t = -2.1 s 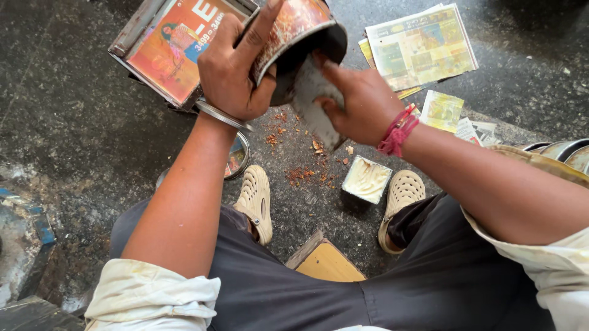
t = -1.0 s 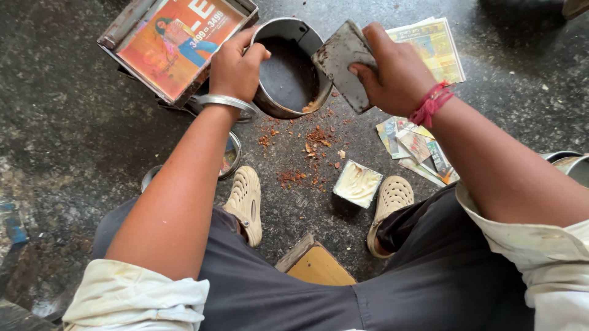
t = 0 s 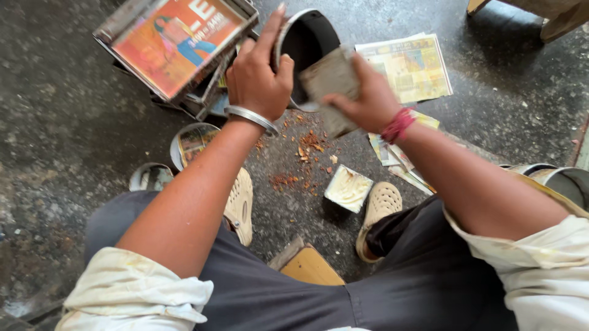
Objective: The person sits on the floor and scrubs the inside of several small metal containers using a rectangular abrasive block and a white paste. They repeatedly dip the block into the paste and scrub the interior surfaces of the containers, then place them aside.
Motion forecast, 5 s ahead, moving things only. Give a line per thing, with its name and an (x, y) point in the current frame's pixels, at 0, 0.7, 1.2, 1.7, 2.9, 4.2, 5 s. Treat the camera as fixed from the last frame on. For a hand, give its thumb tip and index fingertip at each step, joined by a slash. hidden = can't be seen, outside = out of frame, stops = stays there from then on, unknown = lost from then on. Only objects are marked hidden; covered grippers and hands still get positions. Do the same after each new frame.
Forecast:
small rusty round tin: (308, 57) (308, 57) (294, 60) (305, 76) (290, 79) (281, 64) (295, 69)
rectangular metal scraper: (332, 89) (332, 53) (373, 45) (376, 45) (360, 57) (355, 66) (379, 53)
left hand: (283, 58)/(277, 5) (286, 53)/(295, 6) (259, 41)/(266, 47) (268, 65)/(279, 61) (259, 57)/(270, 36) (257, 51)/(266, 44) (265, 59)/(275, 47)
right hand: (326, 91)/(346, 59) (343, 76)/(350, 46) (355, 57)/(377, 18) (361, 49)/(377, 11) (345, 65)/(364, 26) (341, 71)/(374, 28) (363, 50)/(379, 20)

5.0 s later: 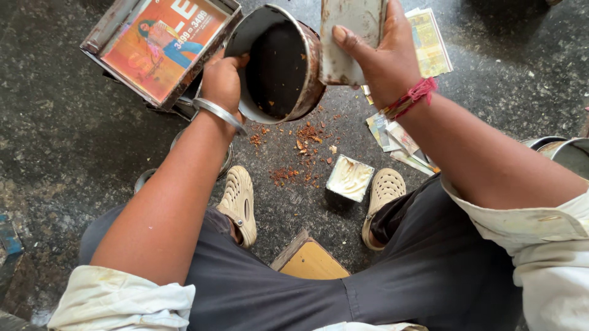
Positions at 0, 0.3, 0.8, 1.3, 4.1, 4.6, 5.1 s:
small rusty round tin: (274, 63) (265, 60) (279, 104) (270, 77) hidden hidden (292, 89)
rectangular metal scraper: (352, 39) (335, 49) (297, 81) (311, 89) (308, 204) stops
left hand: (243, 57)/(251, 43) (229, 54)/(243, 37) (270, 74)/(272, 57) (263, 71)/(248, 34) unknown
right hand: (334, 38)/(349, 4) (325, 55)/(347, 9) (318, 99)/(314, 86) (317, 98)/(321, 77) (338, 181)/(339, 164) (331, 171)/(325, 163) (334, 108)/(330, 114)

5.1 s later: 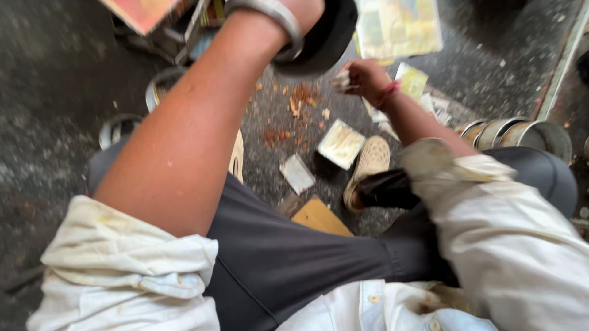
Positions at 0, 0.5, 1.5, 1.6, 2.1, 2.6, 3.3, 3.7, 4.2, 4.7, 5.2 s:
small rusty round tin: (322, 32) (323, 20) (357, 1) (346, 12) outside outside outside (333, 18) outside outside outside
left hand: (303, 13)/outside outside outside outside outside outside (378, 4)/outside outside outside (334, 0)/outside outside
right hand: (350, 68)/(344, 75) (373, 67)/(374, 58) (353, 55)/(339, 18) (358, 76)/(323, 40) (366, 32)/(344, 12) (344, 69)/(339, 33) (345, 76)/(338, 38) (321, 89)/(302, 69) (332, 79)/(340, 70) (346, 61)/(337, 39) (349, 73)/(323, 44)

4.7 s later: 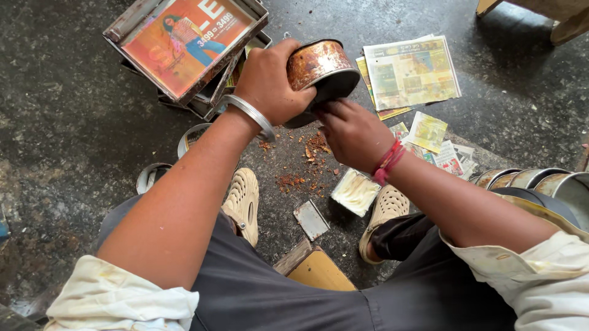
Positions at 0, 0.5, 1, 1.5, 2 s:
small rusty round tin: (320, 78) (325, 78) (313, 105) (301, 107) (314, 85)
left hand: (312, 88)/(298, 50) (314, 79)/(299, 54) (304, 91)/(294, 75) (320, 73)/(290, 50) (310, 67)/(286, 34)
right hand: (329, 133)/(320, 114) (333, 142)/(307, 120) (315, 155)/(311, 143) (308, 160)/(292, 145) (323, 140)/(299, 121)

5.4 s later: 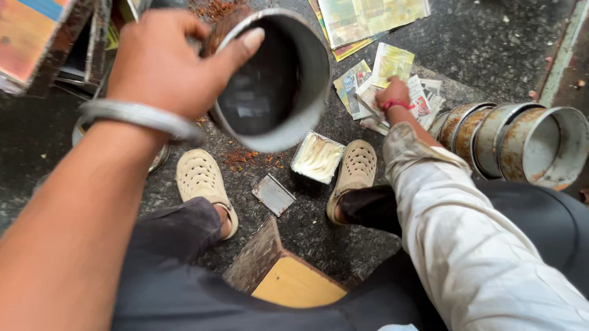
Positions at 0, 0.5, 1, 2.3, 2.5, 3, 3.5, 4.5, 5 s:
small rusty round tin: (269, 79) (253, 125) (303, 21) (313, 84) (305, 83) (308, 99) (307, 94) (289, 49) (214, 100)
small yellow newspaper piece: (393, 64) (388, 46) hidden (319, 78) (306, 87) (306, 119) (302, 112) (285, 58) (211, 104)
left hand: (247, 49)/(208, 49) (242, 57)/(202, 66) (255, 4)/(242, 51) (320, 112)/(274, 96) (322, 114)/(278, 89) (324, 116)/(281, 91) (321, 105)/(281, 92) (239, 80)/(228, 43) (309, 119)/(255, 2)
right hand: (378, 93)/(384, 81) (392, 52)/(397, 43) unknown

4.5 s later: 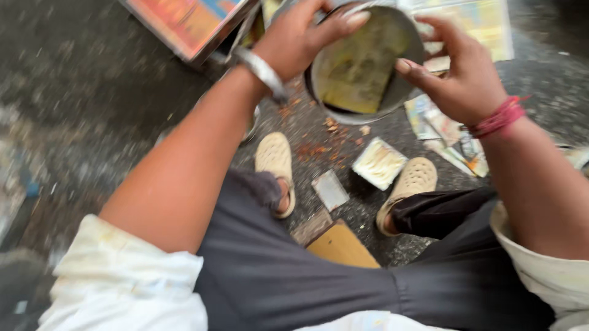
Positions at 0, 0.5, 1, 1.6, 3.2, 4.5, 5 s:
small rusty round tin: (364, 61) (292, 93) (230, 122) (230, 122) hidden hidden hidden
rectangular metal scraper: (330, 190) (330, 190) (330, 190) (330, 190) (330, 190) (330, 190) (315, 183)
small yellow newspaper piece: (361, 66) (293, 95) (233, 121) (233, 121) hidden hidden hidden
left hand: (360, 26)/(347, 17) (391, 73)/outside (391, 105)/(382, 60) (372, 146)/(369, 107) (428, 58)/(409, 45) unknown
right hand: (400, 68)/(407, 50) (344, 132)/(344, 132) (296, 139)/(304, 138) (388, 118)/(386, 117) outside (378, 140)/(378, 132) (318, 193)/(327, 170)

